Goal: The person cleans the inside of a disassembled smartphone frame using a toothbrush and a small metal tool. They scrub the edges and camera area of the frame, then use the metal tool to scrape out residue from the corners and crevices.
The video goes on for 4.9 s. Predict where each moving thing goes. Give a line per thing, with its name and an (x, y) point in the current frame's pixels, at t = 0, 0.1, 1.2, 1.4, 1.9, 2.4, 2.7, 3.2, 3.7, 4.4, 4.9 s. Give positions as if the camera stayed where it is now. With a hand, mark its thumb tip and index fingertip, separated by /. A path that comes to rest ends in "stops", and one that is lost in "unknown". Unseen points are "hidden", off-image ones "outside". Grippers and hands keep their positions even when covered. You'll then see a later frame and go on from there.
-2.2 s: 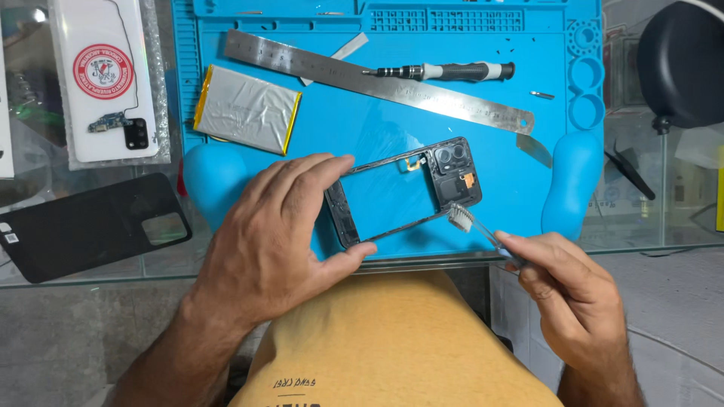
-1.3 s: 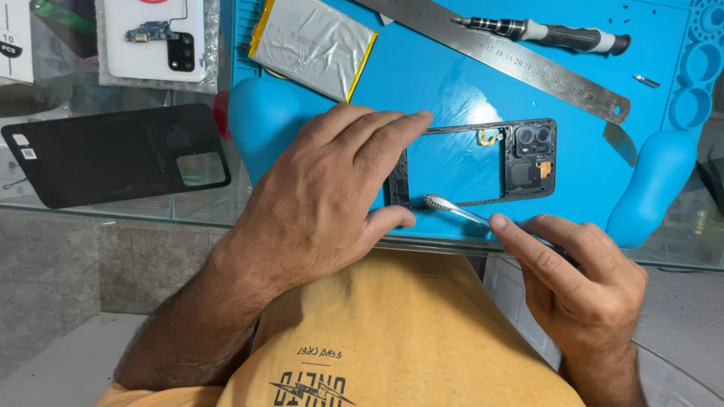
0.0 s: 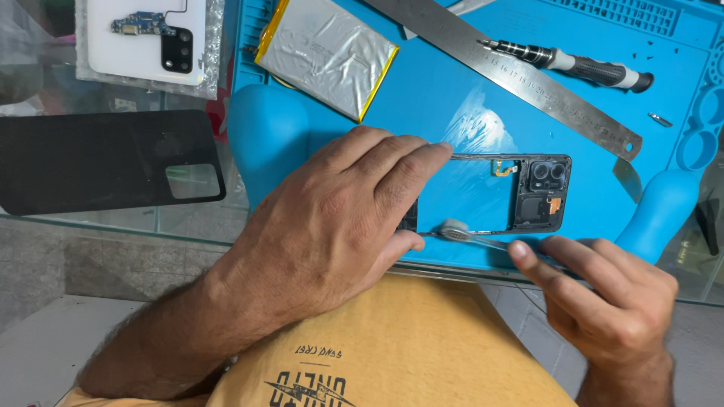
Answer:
blue and clear toothbrush: (525, 251) (512, 243) (498, 279) (512, 278) (464, 285) (473, 290) (499, 284) (471, 286) (493, 283) (517, 278) (499, 281)
black smartphone frame: (481, 194) (482, 193) (485, 180) (485, 178) (491, 174) (491, 179) stops
left hand: (420, 248)/(444, 146) (421, 245)/(447, 146) (426, 253)/(441, 145) (428, 255)/(436, 148) (438, 247)/(434, 153) (437, 245)/(434, 152) (438, 245)/(436, 151) (440, 244)/(437, 150) (438, 241)/(436, 150) (437, 243)/(433, 152) (434, 245)/(434, 152)
right hand: (538, 260)/(516, 251) (522, 254)/(504, 251) (509, 285)/(498, 271) (511, 283)/(503, 273) (478, 294)/(475, 278) (477, 299)/(476, 284) (493, 294)/(492, 282) (487, 292)/(484, 278) (496, 289)/(488, 278) (504, 284)/(503, 274) (504, 278)/(503, 275)

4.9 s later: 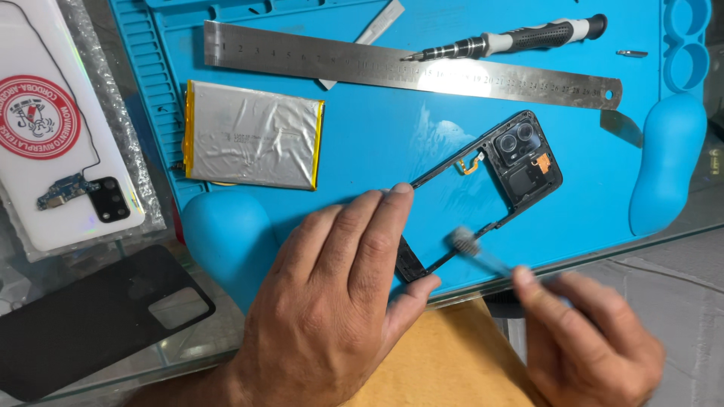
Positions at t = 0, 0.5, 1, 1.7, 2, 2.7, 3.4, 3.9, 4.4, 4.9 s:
blue and clear toothbrush: (525, 283) (500, 295) (505, 291) (521, 281) (530, 273) (518, 282) (503, 290) (529, 274) (534, 270) (534, 269)
right hand: (529, 276)/(525, 277) (519, 287)/(511, 281) (520, 288)/(508, 284) (518, 284)/(510, 281) (526, 273)/(524, 274) (523, 275)/(525, 272) (518, 273)/(515, 274) (525, 273)/(525, 271) (518, 273)/(520, 273) (528, 274)/(526, 271)

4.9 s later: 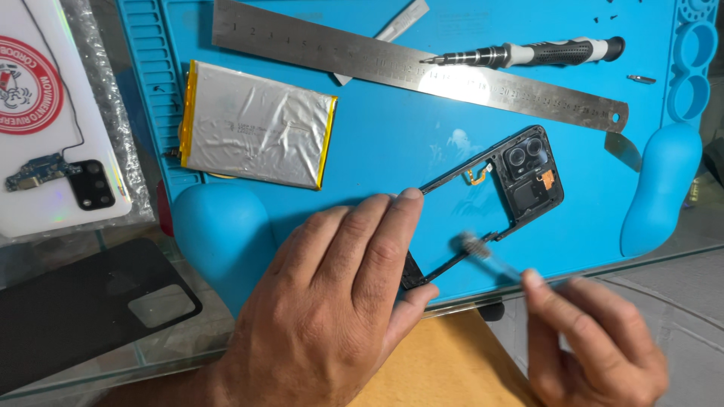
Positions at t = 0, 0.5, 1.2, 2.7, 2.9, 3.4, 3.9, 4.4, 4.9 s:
blue and clear toothbrush: (532, 283) (585, 296) (668, 276) (720, 171) (716, 177) (608, 200) (536, 173) (528, 178) (506, 180)
black smartphone frame: (473, 208) (472, 209) (470, 220) (470, 226) (470, 226) (470, 226) (468, 223) (463, 222) (460, 221)
left hand: (440, 297)/(416, 201) (438, 302)/(415, 198) (437, 312)/(414, 196) (435, 324)/(401, 183) (434, 316)/(393, 184) (430, 316)/(391, 184) (426, 314)/(394, 240) (425, 311)/(396, 235) (428, 315)/(397, 217)
right hand: (525, 288)/(525, 284) (582, 293)/(592, 281) (676, 281)/(683, 258) (720, 191)/(712, 161) (716, 198)/(716, 175) (622, 199)/(611, 185) (550, 167)/(540, 163) (554, 179)/(532, 175) (542, 185)/(512, 187)

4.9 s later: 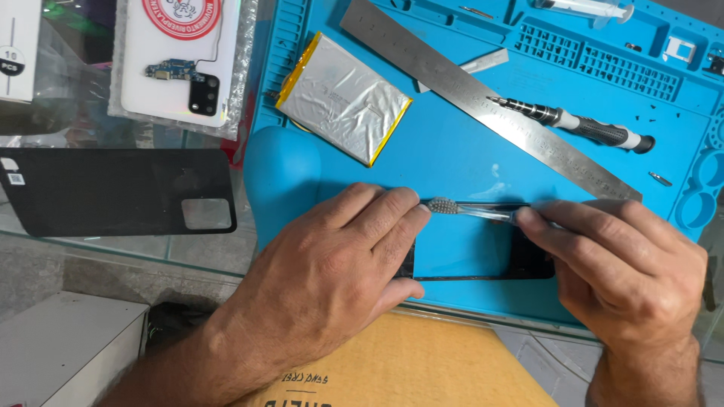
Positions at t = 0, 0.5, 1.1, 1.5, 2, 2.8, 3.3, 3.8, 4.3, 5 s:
blue and clear toothbrush: (524, 217) (543, 225) (541, 225) (519, 216) (534, 221) (545, 223) (553, 223) (558, 225) (553, 280) (641, 254)
black smartphone frame: (473, 240) (471, 243) (474, 242) (474, 240) (473, 240) (472, 241) (475, 243) (475, 242) (483, 251) (488, 257)
left hand: (420, 307)/(428, 211) (417, 307)/(425, 218) (418, 308)/(425, 221) (416, 306)/(422, 227) (413, 309)/(416, 231) (415, 306)/(418, 232) (414, 307)/(417, 233) (415, 309)/(419, 229) (455, 287)/(437, 245) (427, 236)/(431, 217)
right hand: (553, 230)/(527, 224) (569, 230)/(540, 225) (564, 231)/(539, 224) (551, 223)/(525, 222) (552, 229)/(535, 225) (556, 225)/(539, 224) (558, 226)/(542, 223) (568, 229)/(556, 228) (570, 284)/(560, 270) (620, 262)/(648, 230)

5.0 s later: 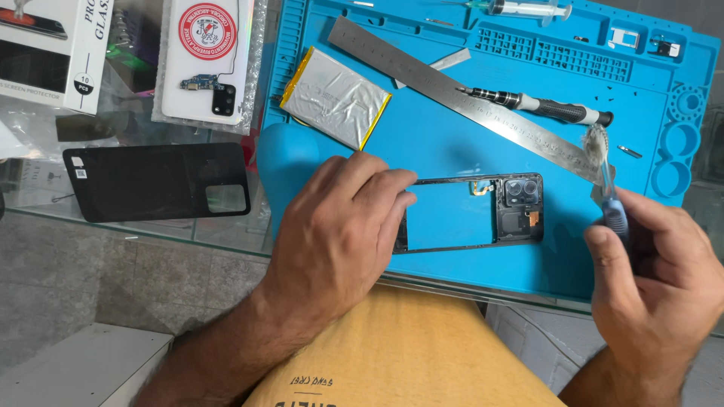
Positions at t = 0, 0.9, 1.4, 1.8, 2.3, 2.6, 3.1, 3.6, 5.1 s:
blue and clear toothbrush: (614, 213) (587, 195) (583, 198) (577, 202) (574, 201) (576, 201) (572, 202) (570, 202) (472, 177)
black smartphone frame: (465, 214) (482, 210) (484, 210) (480, 209) (480, 214) (484, 214) (483, 213) (485, 214) (460, 216)
left hand: (411, 199)/(411, 180) (420, 169)/(423, 194) (424, 168)/(419, 190) (418, 185)/(416, 189) (403, 180)/(419, 202) (421, 174)/(434, 196) (406, 168)/(417, 186) (411, 170)/(416, 184) (415, 177)/(414, 177)
right hand: (596, 222)/(617, 190) (583, 208)/(594, 182) (582, 209)/(590, 183) (592, 214)/(584, 185) (591, 215)/(582, 186) (592, 215)/(583, 186) (590, 215)/(582, 186) (588, 214)/(578, 187) (462, 182)/(486, 175)

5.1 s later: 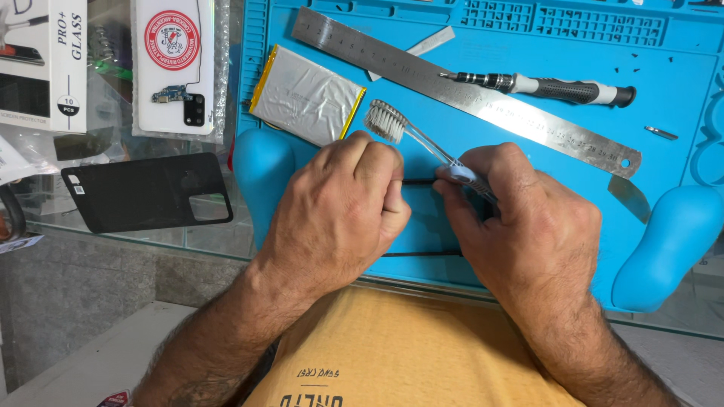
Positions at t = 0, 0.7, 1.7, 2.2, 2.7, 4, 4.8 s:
blue and clear toothbrush: (459, 173) (463, 173) (463, 173) (460, 172) (603, 184) (585, 230) (585, 230)
black smartphone frame: (441, 218) (442, 218) (447, 219) (444, 219) (439, 216) (444, 219) (439, 236)
left hand: (388, 179)/(385, 180) (390, 187)/(391, 185) (399, 176)/(394, 200) (397, 177)/(393, 178) (371, 184)/(376, 188) (398, 177)/(405, 172) (457, 172)/(454, 178)
right hand: (449, 178)/(474, 170) (449, 178)/(473, 169) (448, 180)/(475, 171) (448, 180)/(476, 170) (577, 202)/(607, 178) (431, 172)/(435, 178) (443, 169)/(455, 179)

